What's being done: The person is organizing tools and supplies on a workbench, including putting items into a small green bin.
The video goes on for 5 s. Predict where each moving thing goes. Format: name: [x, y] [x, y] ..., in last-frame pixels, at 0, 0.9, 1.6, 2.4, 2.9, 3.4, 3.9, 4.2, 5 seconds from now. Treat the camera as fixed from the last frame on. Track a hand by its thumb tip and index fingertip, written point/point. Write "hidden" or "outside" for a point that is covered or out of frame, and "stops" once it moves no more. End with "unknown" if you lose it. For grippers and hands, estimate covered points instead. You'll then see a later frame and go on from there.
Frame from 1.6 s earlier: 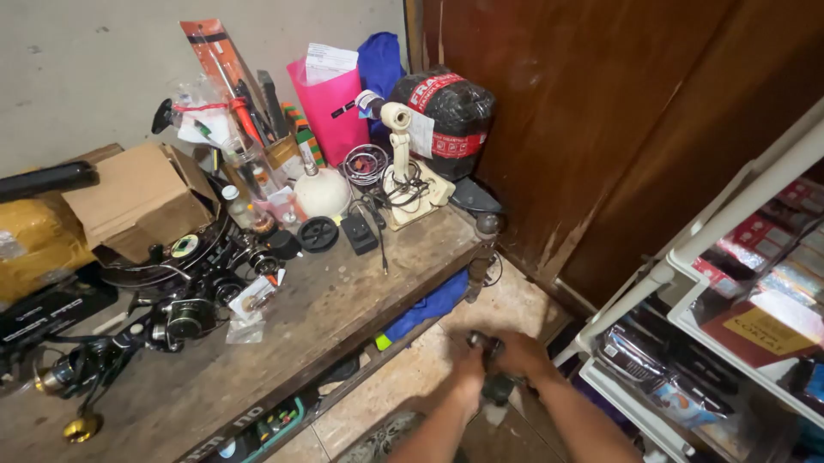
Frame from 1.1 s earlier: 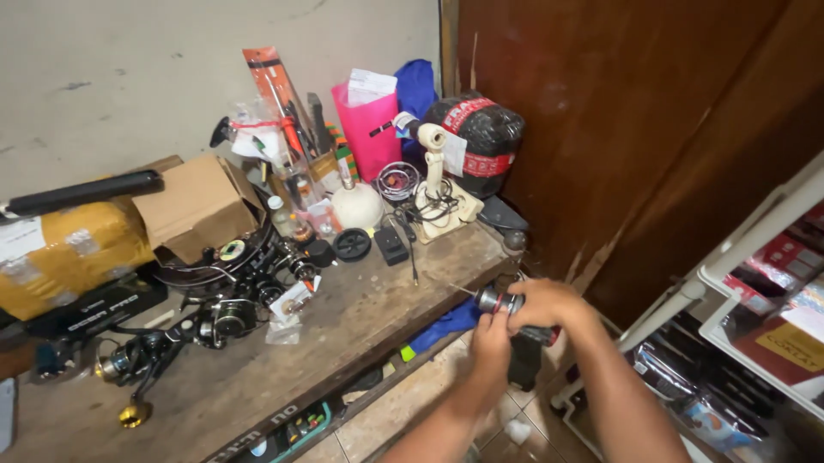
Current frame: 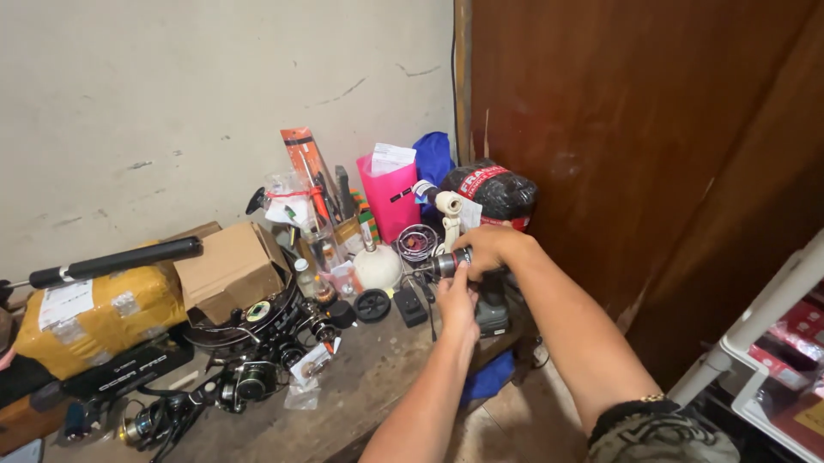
left hand: [463, 264]/[464, 273] [466, 260]/[470, 267] [435, 289]/[442, 288] [327, 363]/[335, 356] [248, 434]/[246, 427] outside outside outside outside
right hand: [479, 283]/[455, 255] [465, 265]/[451, 246] [474, 247]/[483, 218] [386, 343]/[390, 330] [311, 403]/[318, 388] [237, 458]/[256, 431] outside/[246, 453] outside/[241, 460] outside

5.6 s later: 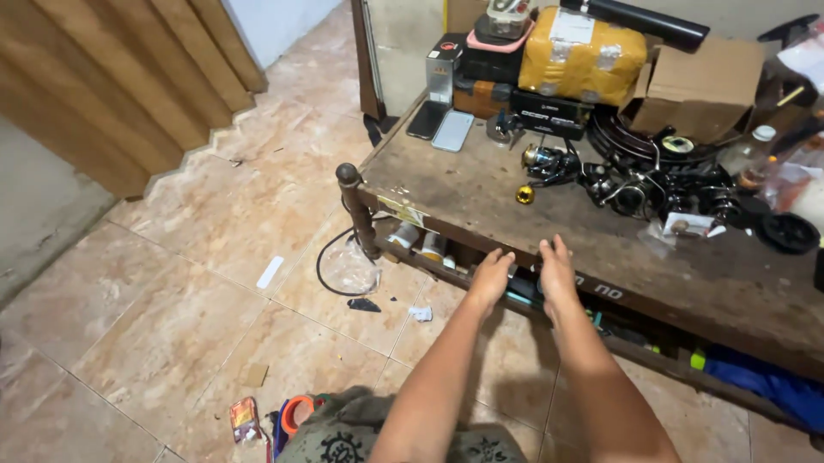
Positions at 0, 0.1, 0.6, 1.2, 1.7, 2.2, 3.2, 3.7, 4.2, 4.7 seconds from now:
left hand: [511, 253]/[501, 248] [510, 253]/[500, 249] [489, 246]/[483, 242] [417, 280]/[420, 271] [355, 322]/[356, 313] [342, 340]/[349, 335] [323, 379]/[326, 386] [335, 411]/[332, 399] [312, 407]/[308, 395] [327, 385]/[335, 368]
right hand: [545, 241]/[558, 234] [539, 239]/[553, 231] [534, 230]/[557, 223] [486, 255]/[507, 247] [412, 303]/[421, 297] [391, 325]/[399, 319] [340, 386]/[331, 397] [342, 398]/[341, 396] [323, 415]/[333, 385] [314, 395]/[323, 385]

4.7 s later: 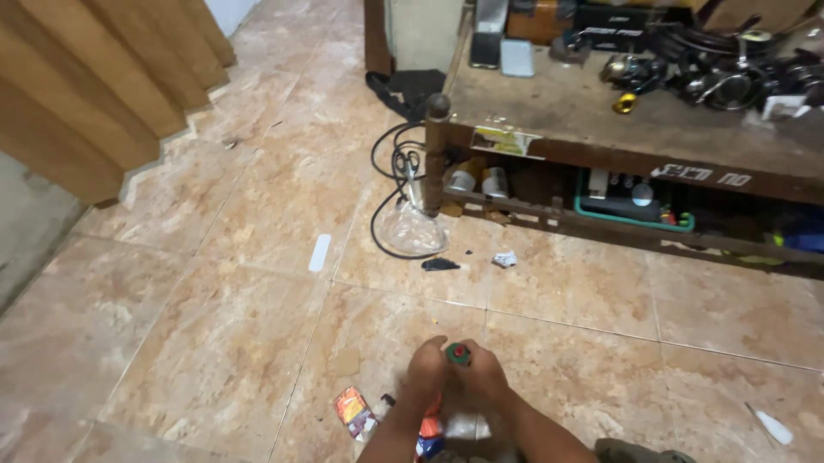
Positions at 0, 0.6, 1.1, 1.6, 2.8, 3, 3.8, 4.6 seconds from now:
small red bottle with green cap: [458, 354] [507, 275] [578, 219] [635, 188] outside outside outside outside
left hand: [442, 354]/[443, 337] [492, 279]/[495, 266] [555, 228]/[557, 209] [608, 202]/[610, 180] [793, 188]/[793, 166] [809, 194]/[818, 169] [807, 169]/[811, 143] [794, 171]/[787, 149]
right hand: [450, 362]/[451, 351] [499, 287]/[509, 271] [573, 227]/[583, 215] [630, 194]/[640, 177] [812, 175]/outside [819, 176]/outside outside outside

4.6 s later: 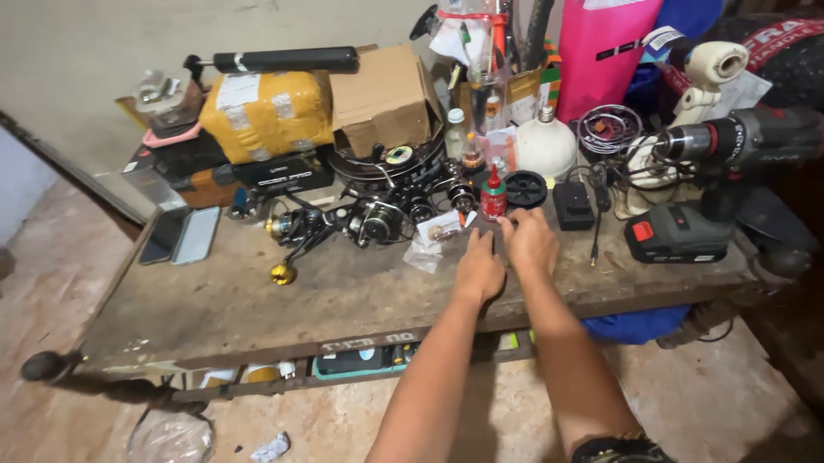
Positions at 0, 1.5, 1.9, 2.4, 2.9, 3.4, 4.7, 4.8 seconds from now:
left hand: [496, 257]/[487, 231] [258, 421]/[278, 402] outside/[216, 450] outside outside outside outside outside
right hand: [500, 220]/[510, 219] [296, 400]/[315, 384] [246, 431]/[264, 414] outside outside outside outside outside

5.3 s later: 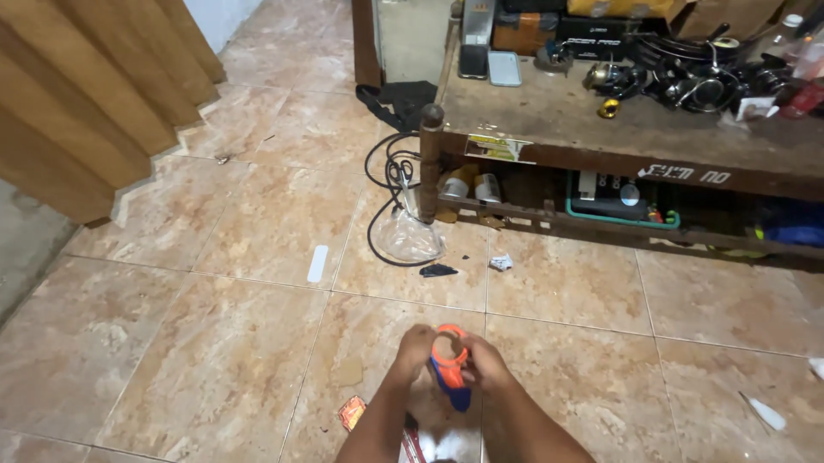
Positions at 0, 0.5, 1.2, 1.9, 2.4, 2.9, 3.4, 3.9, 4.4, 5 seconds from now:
blue and orange tape dispenser: [451, 364] [482, 349] [539, 284] [612, 197] [607, 146] [582, 116] [574, 103] [575, 95] [570, 93] [565, 87]
left hand: [434, 331]/[437, 334] [460, 312]/[466, 322] [516, 244]/[506, 259] [594, 181]/[578, 190] [587, 129]/[576, 144] [561, 113]/[537, 121] [572, 138]/[551, 116] [572, 119]/[552, 91] [563, 118]/[551, 105] [565, 120]/[560, 105]
right hand: [463, 340]/[456, 340] [490, 324]/[482, 318] [551, 259]/[540, 260] [615, 177]/[605, 180] [627, 131]/[616, 128] [602, 138]/[619, 110] [599, 121]/[603, 96] [587, 129]/[589, 111] [575, 124]/[592, 102] [577, 125]/[583, 104]

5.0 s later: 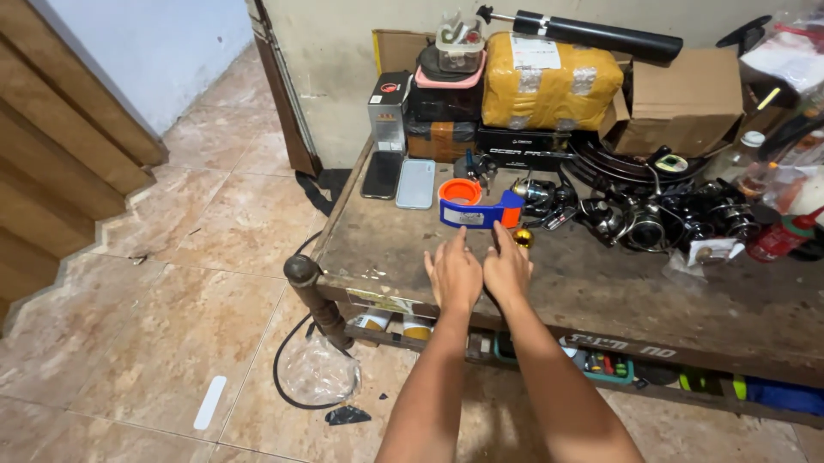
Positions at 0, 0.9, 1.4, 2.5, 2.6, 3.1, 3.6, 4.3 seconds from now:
red utility knife: hidden hidden outside outside outside outside outside [403, 442]
left hand: [468, 251]/[464, 229] [443, 301]/[439, 284] [382, 405]/[373, 388] outside outside outside outside [413, 431]/[426, 428]
right hand: [491, 250]/[498, 222] [496, 267]/[493, 247] [398, 381]/[398, 356] outside outside outside outside [415, 437]/[416, 406]

